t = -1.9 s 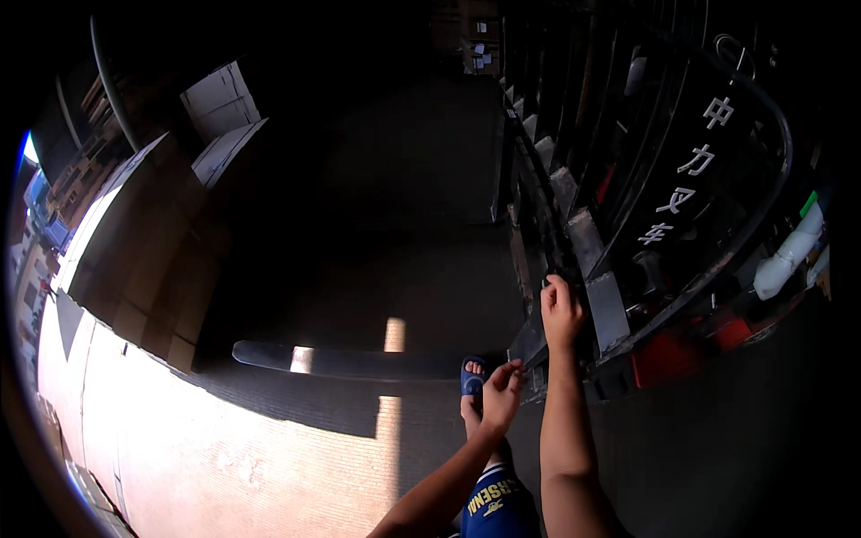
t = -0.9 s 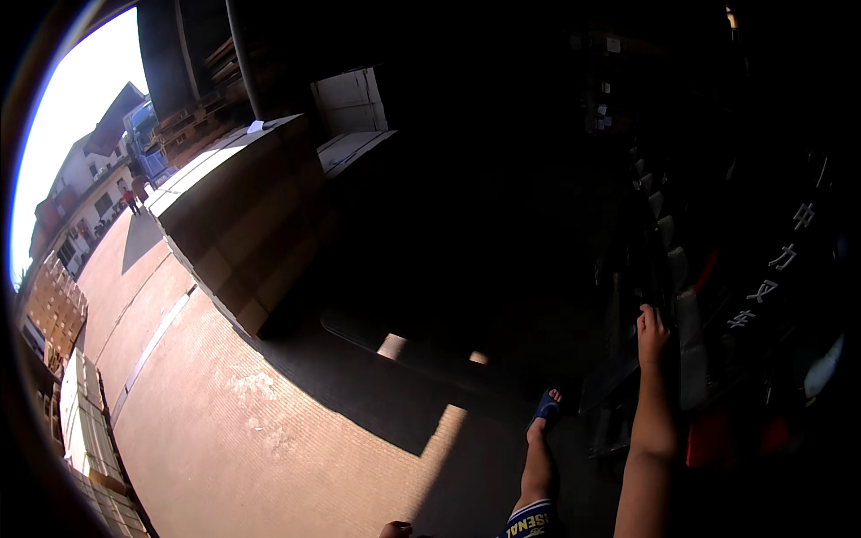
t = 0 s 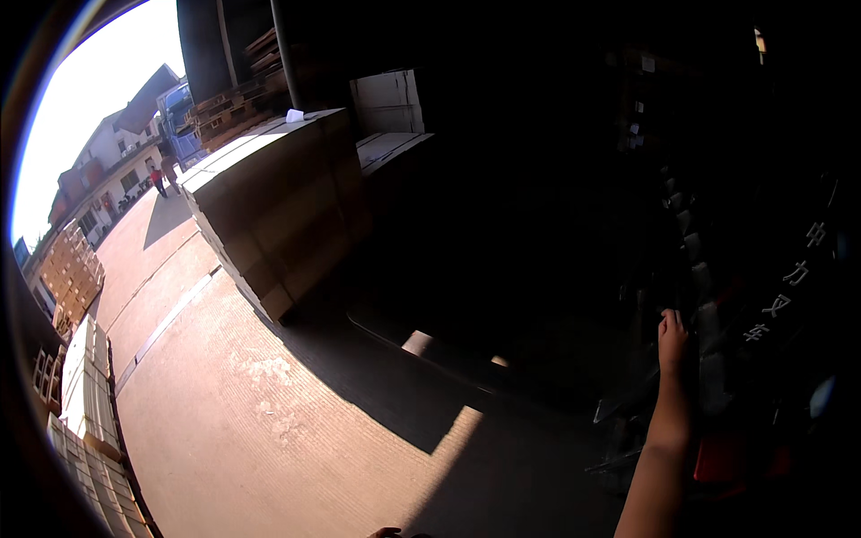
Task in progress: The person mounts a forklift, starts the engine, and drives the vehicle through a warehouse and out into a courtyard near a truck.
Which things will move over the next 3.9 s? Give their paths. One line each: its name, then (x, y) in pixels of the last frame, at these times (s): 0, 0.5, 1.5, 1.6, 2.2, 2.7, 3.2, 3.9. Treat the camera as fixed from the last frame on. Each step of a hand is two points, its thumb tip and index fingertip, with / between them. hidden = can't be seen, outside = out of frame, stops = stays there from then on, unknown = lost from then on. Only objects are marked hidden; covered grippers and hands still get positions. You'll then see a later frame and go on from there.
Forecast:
left hand: (401, 537)/(400, 528) outside unknown
right hand: (664, 322)/(665, 316) outside unknown

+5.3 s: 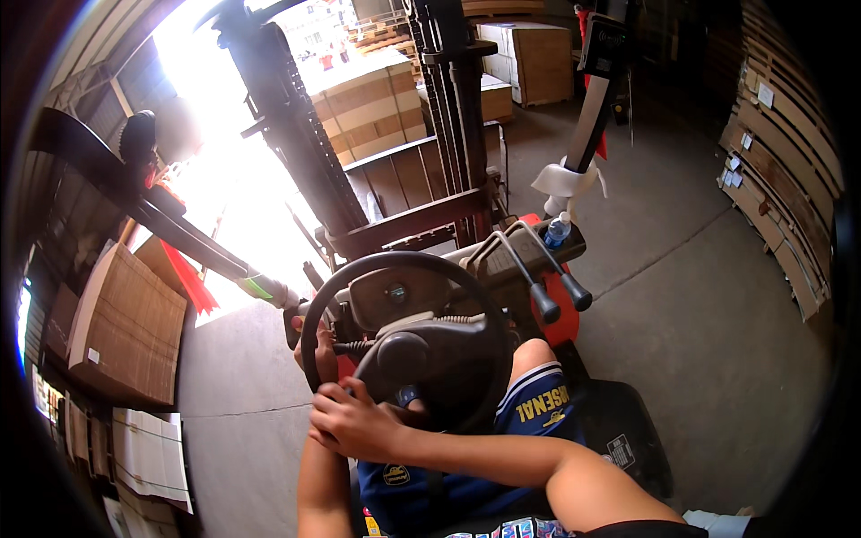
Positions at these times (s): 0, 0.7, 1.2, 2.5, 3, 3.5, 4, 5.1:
red forklift: (410, 276) (420, 271) (423, 266) (436, 253) (437, 242) (438, 250) (428, 241) (446, 239)
black steering wheel: (406, 352) (412, 350) (433, 350) (456, 330) (448, 327) (455, 327) (449, 318) (454, 324)
black-handled lift lever: (543, 303) (543, 303) (543, 303) (558, 265) (557, 282) (557, 277) (560, 288) (557, 268)
black-handled tilt lever: (574, 292) (574, 292) (574, 292) (571, 257) (581, 275) (583, 273) (582, 269) (583, 259)
left hand: (318, 328)/(321, 325) (296, 362)/(299, 347) (465, 366)/(456, 337) (574, 336)/(561, 348) (516, 385)/(507, 401) (403, 264)/(401, 279) (539, 360)/(529, 377) (398, 251)/(403, 269)
right hand: (312, 432)/(319, 422) (292, 334)/(304, 326) (487, 299)/(494, 296) (556, 272)/(551, 252) (551, 300)/(553, 279) (555, 294)/(555, 276) (558, 303)/(558, 288) (552, 269)/(553, 251)

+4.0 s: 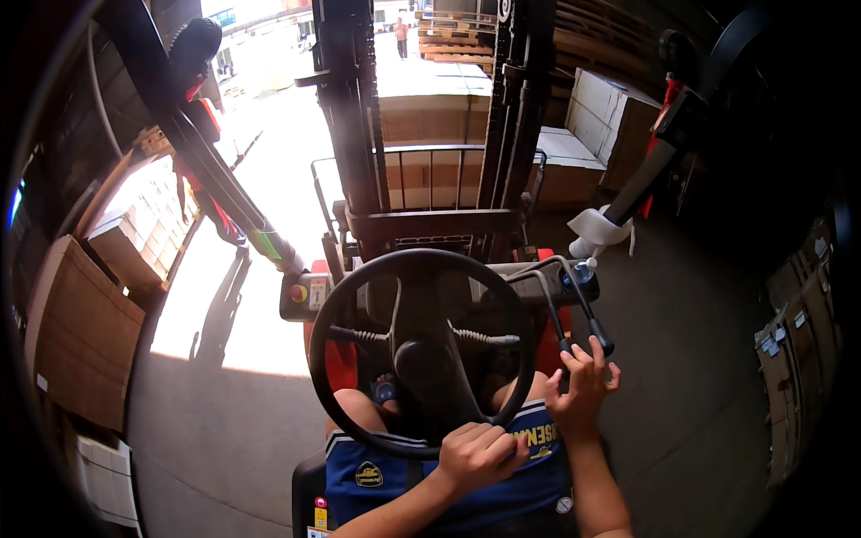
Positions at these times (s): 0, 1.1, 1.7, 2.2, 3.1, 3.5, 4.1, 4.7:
red forklift: (430, 269) (456, 264) (425, 253) (420, 251) (420, 244) (421, 244) (420, 238) (418, 237)
black steering wheel: (422, 355) (423, 349) (418, 341) (419, 334) (410, 310) stops
black-handled lift lever: (568, 356) (575, 328) (577, 318) (580, 313) (587, 308) stops
black-handled tilt lever: (600, 338) (605, 324) (603, 314) (608, 307) (615, 296) (619, 296) (618, 295) (618, 289)
left hand: (520, 435)/(499, 454) (387, 226)/(384, 253) (536, 444)/(506, 454) (527, 456)/(506, 455) (296, 301)/(306, 296) (318, 302)/(320, 301) (313, 297)/(318, 295) (320, 305)/(322, 302)
right hand: (561, 374)/(567, 354) (566, 325)/(573, 304) (570, 319)/(571, 294) (575, 311)/(576, 286) (580, 301)/(580, 277) (582, 299)/(582, 275) stops

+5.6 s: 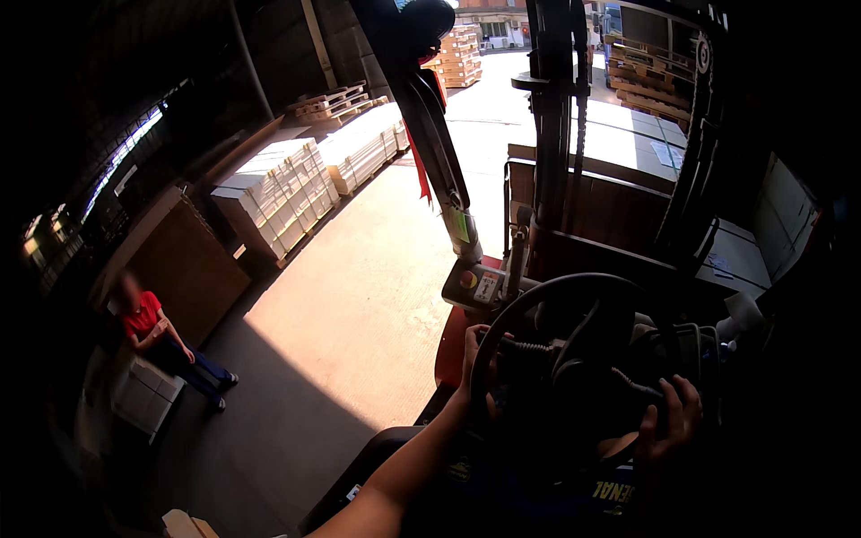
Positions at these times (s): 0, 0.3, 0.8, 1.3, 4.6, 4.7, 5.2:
red forklift: (572, 303) (568, 299) (583, 303) (615, 313) (574, 309) stops
black-handled lift lever: (665, 410) (683, 411) (709, 412) (687, 420) (679, 424) stops
black-handled tilt lever: hidden hidden (730, 407) (714, 416) (708, 419) (706, 417) (711, 409)
left hand: (498, 336)/(491, 328) (505, 340)/(488, 326) (499, 340)/(495, 330) (470, 331)/(471, 324) (390, 468)/(357, 435) (389, 468)/(356, 435) unknown
right hand: (649, 412)/(662, 388) (541, 447)/(545, 424) (704, 407)/(715, 390) (685, 408)/(696, 392) (680, 415)/(692, 400) stops

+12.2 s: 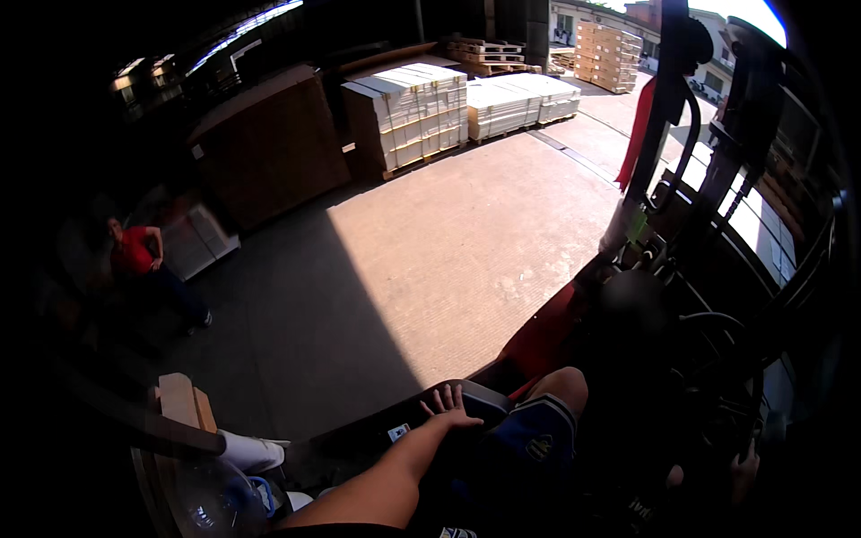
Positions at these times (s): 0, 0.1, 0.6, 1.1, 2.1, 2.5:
red forklift: hidden (677, 339) (701, 358) (705, 353) (708, 357) (697, 351)

